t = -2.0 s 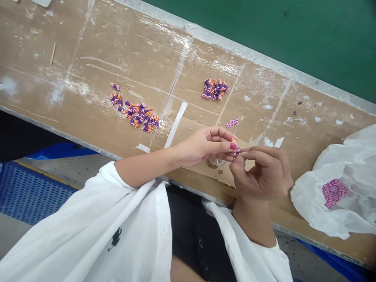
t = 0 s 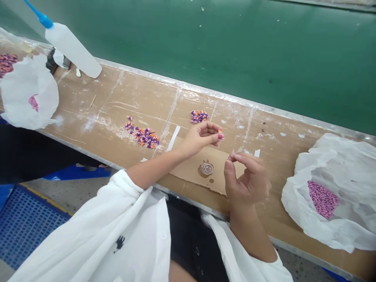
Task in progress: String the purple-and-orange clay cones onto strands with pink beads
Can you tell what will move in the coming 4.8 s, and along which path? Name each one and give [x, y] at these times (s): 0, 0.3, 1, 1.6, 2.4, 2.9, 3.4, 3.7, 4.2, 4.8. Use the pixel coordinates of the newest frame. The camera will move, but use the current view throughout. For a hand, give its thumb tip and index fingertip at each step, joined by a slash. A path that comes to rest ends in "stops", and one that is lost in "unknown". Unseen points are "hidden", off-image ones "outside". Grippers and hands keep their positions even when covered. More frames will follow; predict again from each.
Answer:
purple-and-orange clay cone: [220, 135] [201, 116] hidden hidden hidden hidden hidden hidden hidden hidden
purple-and-orange clay cone: hidden hidden hidden [156, 118] [218, 142] [228, 147] [217, 148] [210, 148] [206, 141] [213, 156]
left hand: [225, 136]/[217, 133] [203, 116]/[204, 115] unknown
right hand: [225, 161]/[232, 159] [224, 161]/[228, 160] [223, 159]/[227, 157] [225, 158]/[227, 157] [219, 154]/[222, 147] [228, 151]/[229, 149] [211, 155]/[216, 156] [217, 153]/[221, 147] [220, 141]/[218, 145] [219, 148]/[219, 154]

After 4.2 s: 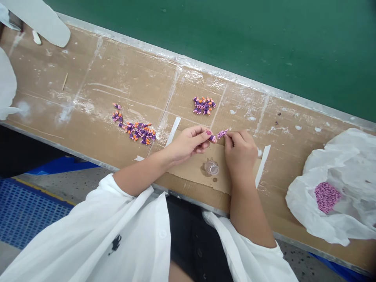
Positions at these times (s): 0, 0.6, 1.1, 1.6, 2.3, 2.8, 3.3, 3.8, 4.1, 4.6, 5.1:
purple-and-orange clay cone: [213, 139] [223, 160] [219, 160] hidden hidden [217, 143] [222, 162] [220, 163] [218, 163] [219, 134] hidden
purple-and-orange clay cone: hidden [205, 150] [202, 149] [200, 142] [197, 135] [200, 141] [203, 147] [206, 154] [206, 153] [199, 134] [194, 119]
thin pointed pick: hidden hidden hidden hidden hidden hidden hidden hidden hidden [238, 165] [234, 142]
left hand: [213, 132]/[211, 139] [241, 161]/[225, 158] [235, 159]/[219, 159] [215, 168]/[209, 168] [220, 142]/[211, 139] [227, 145]/[217, 144] [237, 161]/[221, 162] [236, 166]/[220, 163] [235, 170]/[218, 162] [229, 134]/[217, 136] [201, 106]/[202, 102]
right hand: [226, 135]/[223, 139] [231, 150]/[229, 154] [225, 154]/[225, 155] [214, 164]/[215, 168] [221, 170]/[224, 177] [228, 168]/[229, 176] [226, 165]/[228, 171] [224, 163]/[220, 171] [220, 164]/[216, 169] [242, 168]/[250, 167] [238, 145]/[234, 143]

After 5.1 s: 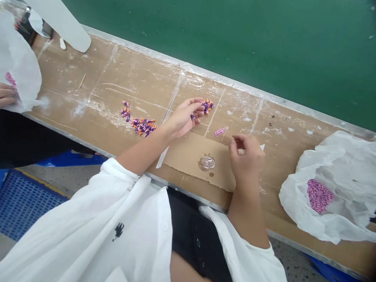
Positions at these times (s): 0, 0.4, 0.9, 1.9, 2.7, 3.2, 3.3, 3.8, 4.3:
purple-and-orange clay cone: [193, 117] [197, 123] [202, 136] [202, 144] hidden hidden hidden hidden hidden
thin pointed pick: [230, 139] [226, 140] [223, 141] [220, 149] [217, 139] [216, 140] [216, 140] [219, 139] [222, 142]
left hand: [201, 106]/[201, 102] [201, 126]/[201, 115] [213, 144]/[212, 141] [223, 152]/[212, 153] [182, 127]/[183, 130] [177, 125]/[180, 126] [177, 125]/[180, 127] [180, 124]/[182, 126] [188, 124]/[189, 126]
right hand: [233, 142]/[229, 140] [223, 134]/[221, 136] [225, 139]/[226, 143] [218, 152]/[217, 152] [220, 143]/[216, 142] [220, 142]/[216, 143] [220, 143]/[216, 143] [222, 143]/[218, 143] [225, 143]/[221, 142]

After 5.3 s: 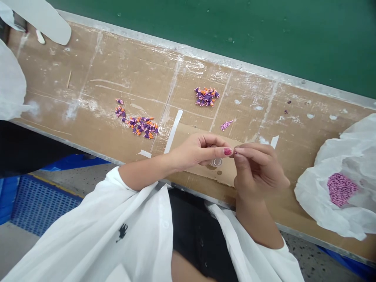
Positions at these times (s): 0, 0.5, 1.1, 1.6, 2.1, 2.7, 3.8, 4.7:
purple-and-orange clay cone: hidden hidden hidden [198, 120] [207, 119] [222, 139] [227, 157] [224, 158]
thin pointed pick: [233, 151] [234, 154] [237, 160] hidden hidden [235, 155] hidden hidden
left hand: [246, 156]/[228, 157] [244, 164]/[226, 157] [243, 165]/[228, 158] [202, 128]/[208, 109] [214, 118]/[210, 115] [231, 133]/[225, 136] [235, 155]/[228, 151] [236, 160]/[225, 157]
right hand: [232, 153]/[233, 151] [227, 156]/[232, 155] [235, 159]/[238, 165] [223, 162]/[228, 168] [220, 162]/[224, 171] [235, 154]/[237, 160] [227, 160]/[233, 166] [225, 162]/[223, 167]

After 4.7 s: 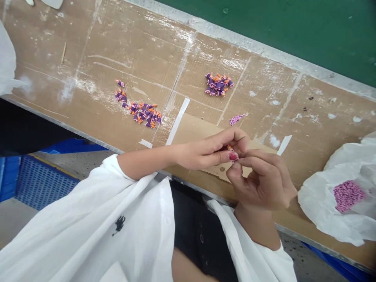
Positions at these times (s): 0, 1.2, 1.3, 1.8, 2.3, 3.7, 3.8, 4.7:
purple-and-orange clay cone: [233, 155] [234, 160] [234, 157] [228, 84] hidden hidden hidden hidden
left hand: [251, 159]/[234, 154] [248, 161]/[230, 155] [250, 163]/[231, 155] [229, 82]/[230, 77] [143, 94]/[145, 95] [235, 104]/[213, 111] [234, 105]/[212, 111] [256, 147]/[239, 148]
right hand: [233, 159]/[232, 164] [230, 160]/[235, 164] [232, 159]/[235, 163] [256, 149]/[261, 153] [263, 154]/[258, 154] [243, 120]/[239, 115] [243, 118]/[238, 115] [243, 143]/[242, 144]

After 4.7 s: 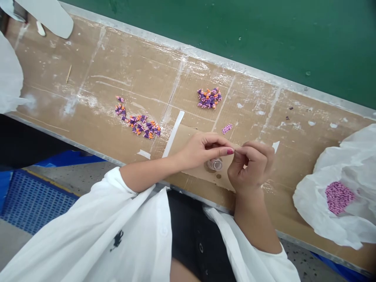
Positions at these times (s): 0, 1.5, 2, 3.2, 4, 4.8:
purple-and-orange clay cone: hidden [226, 131] [227, 144] [230, 151] [233, 153] [231, 154]
left hand: [244, 155]/[232, 155] [231, 140]/[233, 127] [239, 148]/[227, 140] [241, 151]/[230, 146] [242, 160]/[230, 146] [245, 165]/[228, 149]
right hand: [235, 151]/[233, 152] [224, 168]/[227, 175] [244, 161]/[243, 167] [233, 158]/[229, 164] [232, 159]/[235, 164] [233, 161]/[233, 167]

